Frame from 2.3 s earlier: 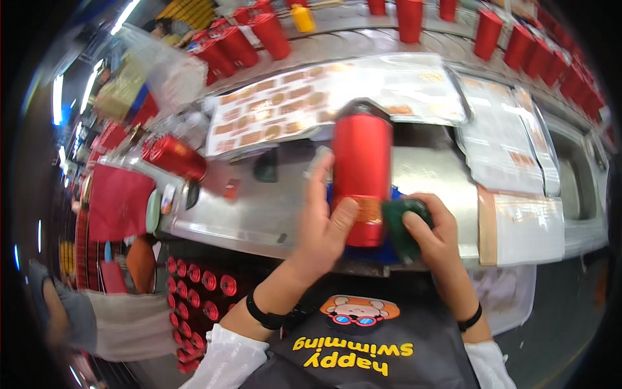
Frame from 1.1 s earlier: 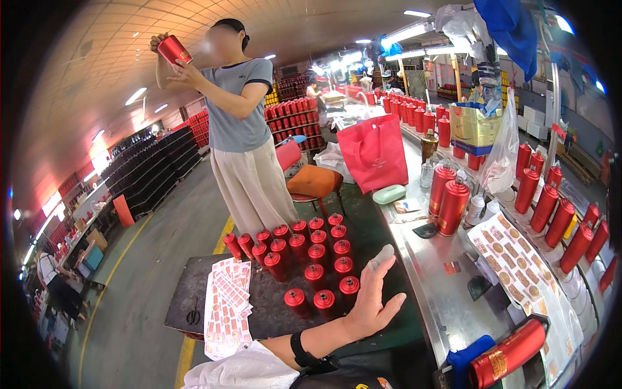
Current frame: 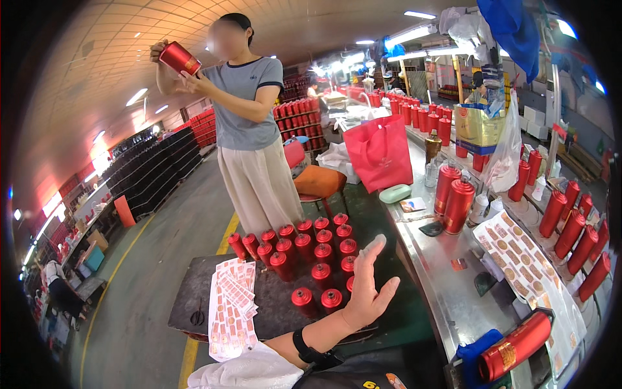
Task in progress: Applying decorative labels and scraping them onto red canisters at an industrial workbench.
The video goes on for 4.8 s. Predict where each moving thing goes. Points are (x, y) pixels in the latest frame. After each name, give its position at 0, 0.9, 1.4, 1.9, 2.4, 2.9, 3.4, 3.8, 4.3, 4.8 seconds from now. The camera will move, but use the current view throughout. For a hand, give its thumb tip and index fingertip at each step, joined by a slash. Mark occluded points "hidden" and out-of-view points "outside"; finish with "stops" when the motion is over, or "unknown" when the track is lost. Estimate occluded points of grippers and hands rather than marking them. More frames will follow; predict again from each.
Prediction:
left hand: (395, 279)/(380, 243) (405, 293)/(395, 260) (405, 292)/(397, 260) (407, 292)/(400, 259) (406, 290)/(397, 257) (404, 290)/(394, 256) (380, 242)/(347, 202) (345, 225)/(307, 193) (334, 225)/(296, 192) (329, 231)/(292, 201)

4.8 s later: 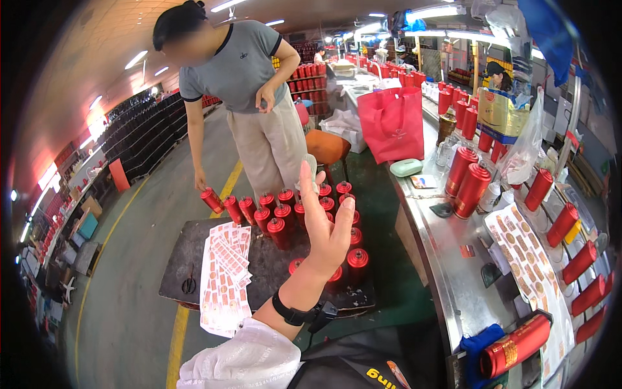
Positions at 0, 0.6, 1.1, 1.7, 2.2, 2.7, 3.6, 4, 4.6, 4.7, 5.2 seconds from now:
green plastic scraper: hidden hidden hidden hidden hidden hidden outside outside (488, 388) (494, 387) (494, 381)
left hand: (346, 203)/(307, 164) (346, 210)/(309, 175) (359, 217)/(327, 182) (370, 222)/(344, 187) (378, 221)/(355, 186) (382, 224)/(360, 187) (471, 308)/(479, 269) (500, 343)/(518, 310) (498, 356)/(518, 321) (498, 357)/(519, 321) (470, 365)/(499, 356)
right hand: (498, 385)/(499, 382) (500, 384)/(501, 381) (499, 385)/(499, 382) (497, 386)/(495, 383) (494, 387)/(494, 383) (495, 387)/(494, 383) outside (490, 387)/(497, 381) (496, 383)/(499, 381) (501, 383)/(504, 381) (501, 375)/(502, 377)

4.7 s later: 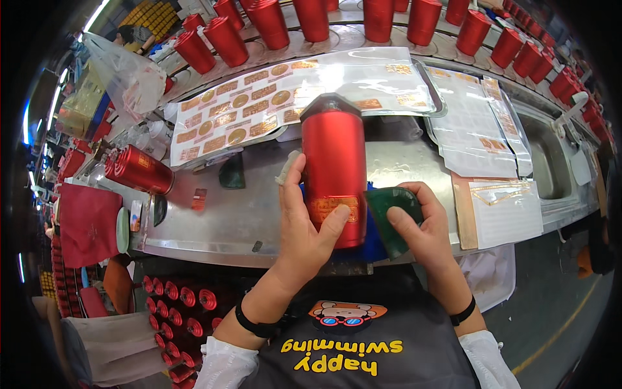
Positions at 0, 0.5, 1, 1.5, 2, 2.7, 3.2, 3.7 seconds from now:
green plastic scraper: (392, 218) (383, 211) (374, 199) (378, 156) (383, 170) (372, 187) (356, 200) (370, 166)
left hand: (342, 207)/(302, 159) (337, 244)/(339, 212) (336, 242)/(328, 208) (340, 239)/(292, 185) (343, 238)/(289, 181) (346, 237)/(292, 181) (347, 237)/(305, 178) (354, 239)/(305, 175)
right hand: (389, 209)/(391, 194) (377, 202)/(384, 192) (379, 206)/(383, 190) (374, 160)/(375, 147) (375, 176)/(379, 161) (367, 197)/(365, 183) (359, 198)/(358, 185) (367, 170)/(371, 157)

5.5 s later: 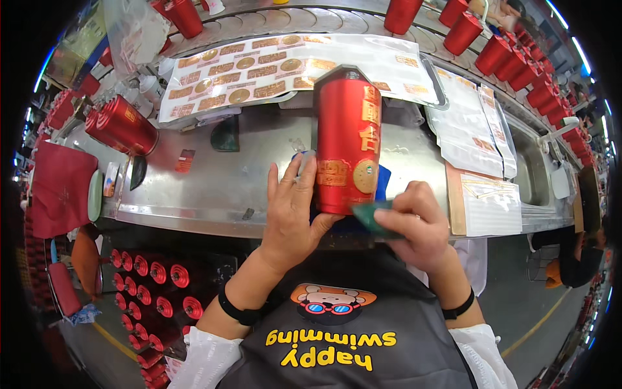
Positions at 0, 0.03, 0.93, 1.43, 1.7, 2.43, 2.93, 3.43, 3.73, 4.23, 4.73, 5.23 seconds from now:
red canister with gold decals: (349, 145) (348, 144) (349, 134) (342, 143) (337, 140) (335, 141) (345, 143) (349, 142) stops
green plastic scraper: (375, 218) (374, 226) (409, 203) (438, 196) hidden hidden hidden hidden hidden hidden (397, 185) hidden
thin gold decal strip: hidden hidden hidden hidden (482, 191) (468, 190) (479, 200) (475, 198) (437, 196) (378, 211) (354, 213) (349, 204)
left hand: (345, 215)/(310, 157) (343, 216)/(309, 158) (350, 214)/(377, 206) (332, 200)/(314, 143) (328, 202)/(292, 140) (327, 204)/(289, 144) (339, 210)/(307, 150) (346, 208)/(329, 145) (353, 221)/(333, 154) (368, 213)/(361, 203) (341, 211)/(328, 207) (327, 200)/(317, 199)
right hand: (381, 231)/(381, 215) (379, 236)/(378, 222) (409, 198)/(410, 194) (438, 199)/(439, 179) (496, 209)/(492, 193) (475, 202)/(475, 195) (481, 202)/(483, 201) (482, 202)/(484, 202) (450, 203)/(454, 202) (388, 213)/(393, 202) (365, 218)/(375, 212) (370, 207)/(379, 206)

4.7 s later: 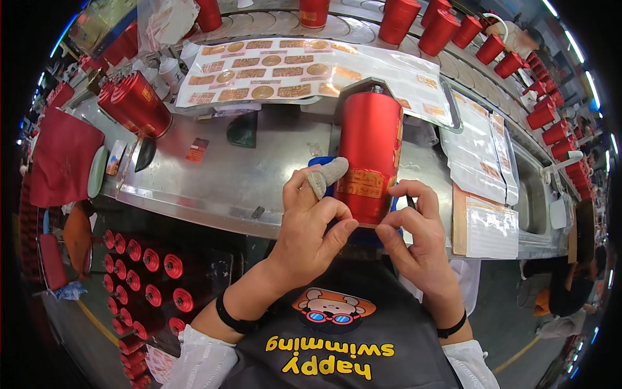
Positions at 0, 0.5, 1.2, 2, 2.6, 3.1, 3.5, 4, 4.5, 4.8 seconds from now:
green plastic scraper: (411, 203) hidden hidden hidden hidden hidden (416, 197) (425, 228) stops
thin gold decal strip: (367, 226) (363, 217) (368, 219) (366, 221) (366, 218) (368, 219) (372, 219) (383, 223) (390, 224) (384, 223)
left hand: (355, 222)/(342, 218) (341, 211)/(331, 208) (351, 209)/(335, 186) (344, 215)/(335, 213) (346, 213)/(332, 202) (347, 213)/(333, 203) (342, 231)/(342, 229) (350, 241)/(356, 238) (360, 238)/(378, 242) (354, 237)/(367, 238)
right hand: (377, 232)/(387, 227) (382, 222)/(391, 222) (384, 226)/(393, 225) (386, 223)/(395, 223) (387, 222)/(396, 222) (389, 223)/(397, 223) (387, 224)/(399, 223) (400, 230)/(408, 230) stops

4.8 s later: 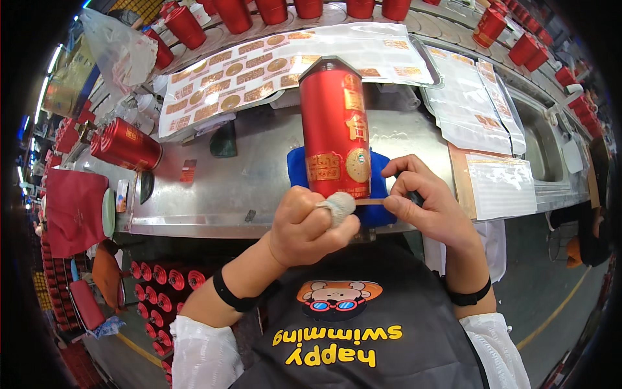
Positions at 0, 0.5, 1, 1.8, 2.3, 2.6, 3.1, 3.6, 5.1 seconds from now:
thin gold decal strip: (369, 202) (375, 200) (369, 200) (364, 201) (367, 201) (363, 201) (364, 201) (369, 201) (357, 202)
left hand: (343, 222)/(352, 222) (348, 224)/(360, 224) (338, 227)/(350, 226) (329, 221)/(338, 221) (333, 221)/(343, 221) (328, 222)/(340, 219) (332, 223)/(343, 222) (342, 225)/(353, 225) (332, 229)/(337, 229)
right hand: (386, 206)/(399, 205) (389, 202)/(401, 203) (391, 200)/(402, 202) (388, 201)/(401, 204) (388, 201)/(400, 204) (386, 200)/(399, 203) (384, 200)/(396, 201) (382, 200)/(393, 202) (369, 201)/(381, 201)

